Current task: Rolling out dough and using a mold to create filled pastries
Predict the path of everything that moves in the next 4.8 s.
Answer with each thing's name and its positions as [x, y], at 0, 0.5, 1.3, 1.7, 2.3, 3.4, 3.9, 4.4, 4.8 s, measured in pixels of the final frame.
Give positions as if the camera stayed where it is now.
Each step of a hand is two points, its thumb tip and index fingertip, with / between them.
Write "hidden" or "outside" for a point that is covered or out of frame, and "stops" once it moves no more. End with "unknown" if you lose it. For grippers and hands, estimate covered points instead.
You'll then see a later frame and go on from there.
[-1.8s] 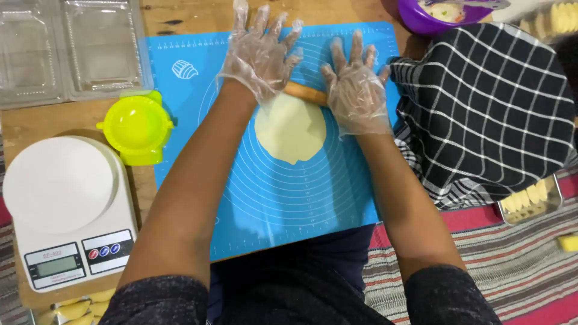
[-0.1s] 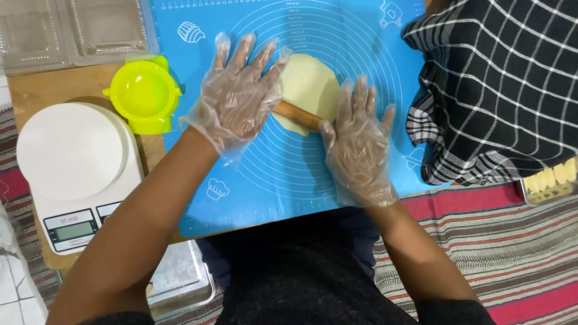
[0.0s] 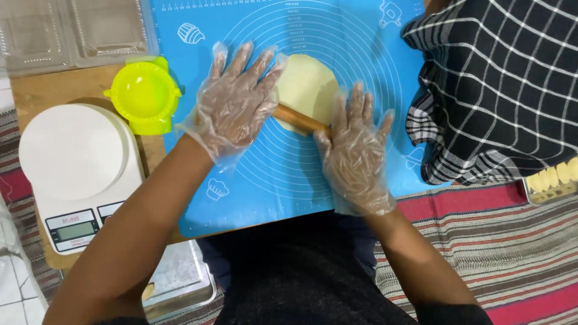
wooden rolling pin: [300, 120] [296, 114] [301, 123] [308, 100] [312, 125] [317, 153] [347, 156] [407, 80] [393, 89]
left hand: [274, 101]/[283, 63] [279, 91]/[275, 50] [283, 124]/[265, 79] [288, 99]/[272, 62] [293, 137]/[285, 95] [302, 179]/[297, 135] [307, 61]/[295, 41] [298, 53]/[288, 53] [293, 50]/[294, 58]
right hand: [318, 131]/[343, 91] [322, 117]/[340, 78] [330, 114]/[341, 73] [322, 64]/[321, 23] [341, 101]/[343, 62] [351, 160]/[347, 135] [401, 162]/[396, 149] [443, 124]/[445, 110] [422, 122]/[431, 108]

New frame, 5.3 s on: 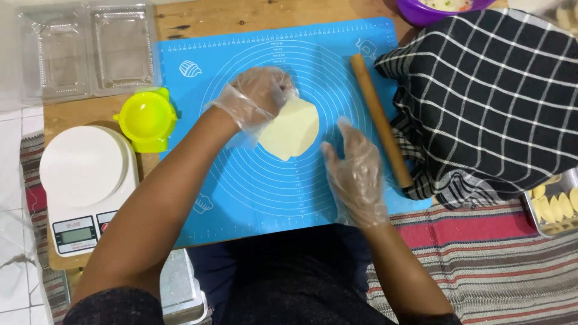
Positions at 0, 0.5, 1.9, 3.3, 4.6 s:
wooden rolling pin: [381, 121] [381, 121] [381, 121] [320, 129] [306, 141]
flat round of dough: [288, 126] [301, 136] [285, 130] stops
left hand: [288, 93]/[289, 100] [299, 107]/[306, 104] [246, 117]/[248, 110] [276, 143]/[274, 103] [261, 139]/[258, 125]
right hand: [324, 143]/[338, 125] [315, 132]/[326, 117] [293, 98]/[288, 90] [342, 157]/[336, 137] [346, 147]/[355, 126]

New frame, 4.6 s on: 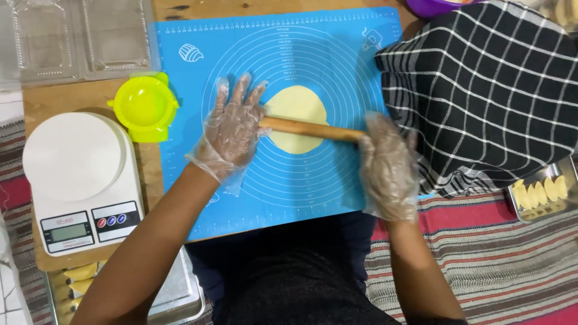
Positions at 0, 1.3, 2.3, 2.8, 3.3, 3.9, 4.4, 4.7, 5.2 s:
wooden rolling pin: [316, 130] [297, 100] [295, 100] [284, 85] [289, 94] [292, 96] [276, 87] [288, 97] [287, 97]
left hand: [267, 128]/[263, 113] [271, 70]/[255, 35] [277, 87]/[257, 50] [263, 57]/[242, 25] [272, 80]/[255, 46] [272, 96]/[256, 62] [254, 74]/[238, 42] [266, 96]/[251, 65] [272, 95]/[259, 61]
right hand: [358, 136]/[366, 116] [314, 62]/[325, 29] [304, 67]/[311, 28] [290, 40]/[299, 3] [299, 61]/[305, 20] [301, 59]/[307, 18] [277, 32]/outside [302, 64]/[309, 25] [300, 72]/[304, 35]

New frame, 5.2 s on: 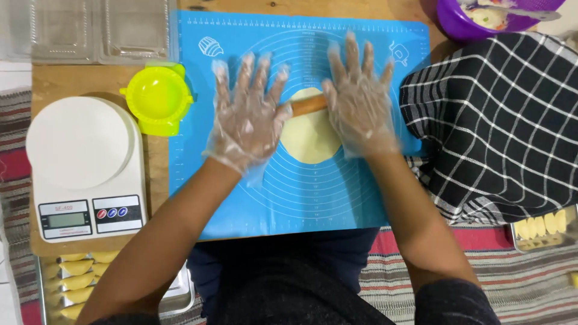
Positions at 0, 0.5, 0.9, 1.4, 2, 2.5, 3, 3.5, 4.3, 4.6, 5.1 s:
wooden rolling pin: [308, 105] [312, 107] [321, 138] [315, 133] [317, 136] [327, 153] [322, 149] [321, 128] [323, 101] [322, 97] [319, 97]
left hand: [293, 102]/[284, 65] [294, 109]/[297, 70] [296, 159]/[309, 123] [302, 138]/[296, 97] [302, 143]/[290, 108] [311, 184]/[315, 138] [308, 161]/[307, 114] [311, 104]/[301, 56] [311, 56]/[295, 14] [308, 50]/[295, 7] [301, 62]/[283, 23]
right hand: [325, 81]/[334, 43] [327, 77]/[336, 44] [340, 135]/[354, 100] [335, 105]/[338, 70] [343, 103]/[351, 68] [355, 139]/[367, 105] [353, 136]/[368, 103] [350, 98]/[376, 70] [349, 59]/[373, 31] [351, 53]/[370, 26] [342, 55]/[366, 22]

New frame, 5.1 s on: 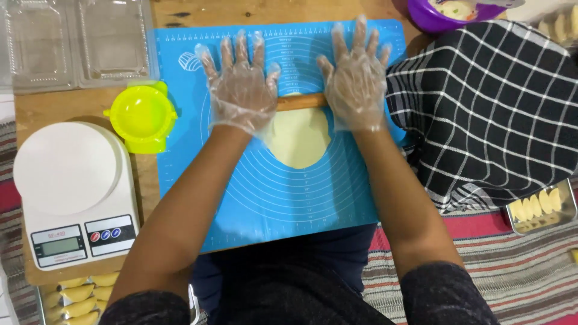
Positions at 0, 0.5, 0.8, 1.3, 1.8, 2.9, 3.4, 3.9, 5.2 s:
wooden rolling pin: [302, 101] [307, 112] [300, 104] [294, 98] [304, 108] [322, 117] [319, 126] [328, 132] [325, 141]
left hand: [280, 69]/[259, 33] [287, 105]/[270, 73] [278, 108]/[257, 74] [272, 100]/[258, 64] [287, 121]/[272, 83] [314, 153]/[308, 113] [315, 149]/[304, 110] [317, 156]/[315, 119] [290, 149]/[296, 130]
right hand: [320, 59]/[340, 25] [325, 77]/[343, 39] [317, 59]/[329, 24] [305, 58]/[307, 30] [325, 77]/[322, 45] [341, 91]/[343, 59] [331, 90]/[330, 58] [346, 105]/[354, 73] [354, 141]/[355, 120]

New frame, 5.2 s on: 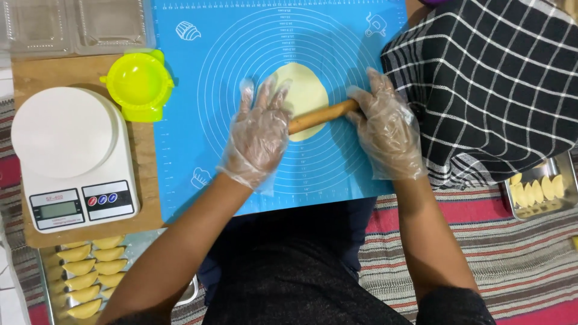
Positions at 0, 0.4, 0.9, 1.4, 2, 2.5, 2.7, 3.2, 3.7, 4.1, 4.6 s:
wooden rolling pin: [321, 116] [321, 128] [292, 94] [288, 115] [281, 132] [369, 61] [380, 59] [374, 56] [380, 68] stops
lime green pastry mold: [138, 84] [138, 84] [138, 84] [138, 84] [138, 84] [138, 84] [138, 84] [141, 78] [201, 102] [221, 116] [215, 119]
left hand: [284, 121]/[291, 102] [292, 130]/[293, 100] [250, 94]/[255, 73] [249, 129]/[257, 104] [240, 141]/[248, 120] [198, 103]/[187, 86] [194, 97]/[170, 72] [182, 78]/[132, 54] [235, 109]/[193, 68] [259, 126]/[214, 87] [251, 133]/[208, 91]
right hand: [350, 115]/[351, 94] [350, 132]/[349, 105] [324, 108]/[332, 93] [316, 138]/[322, 105] [316, 134]/[302, 125] [381, 100]/[387, 81] [388, 95]/[395, 77] [357, 87]/[364, 62] [303, 74]/[308, 60] [298, 64]/[297, 64] [292, 69]/[299, 61]

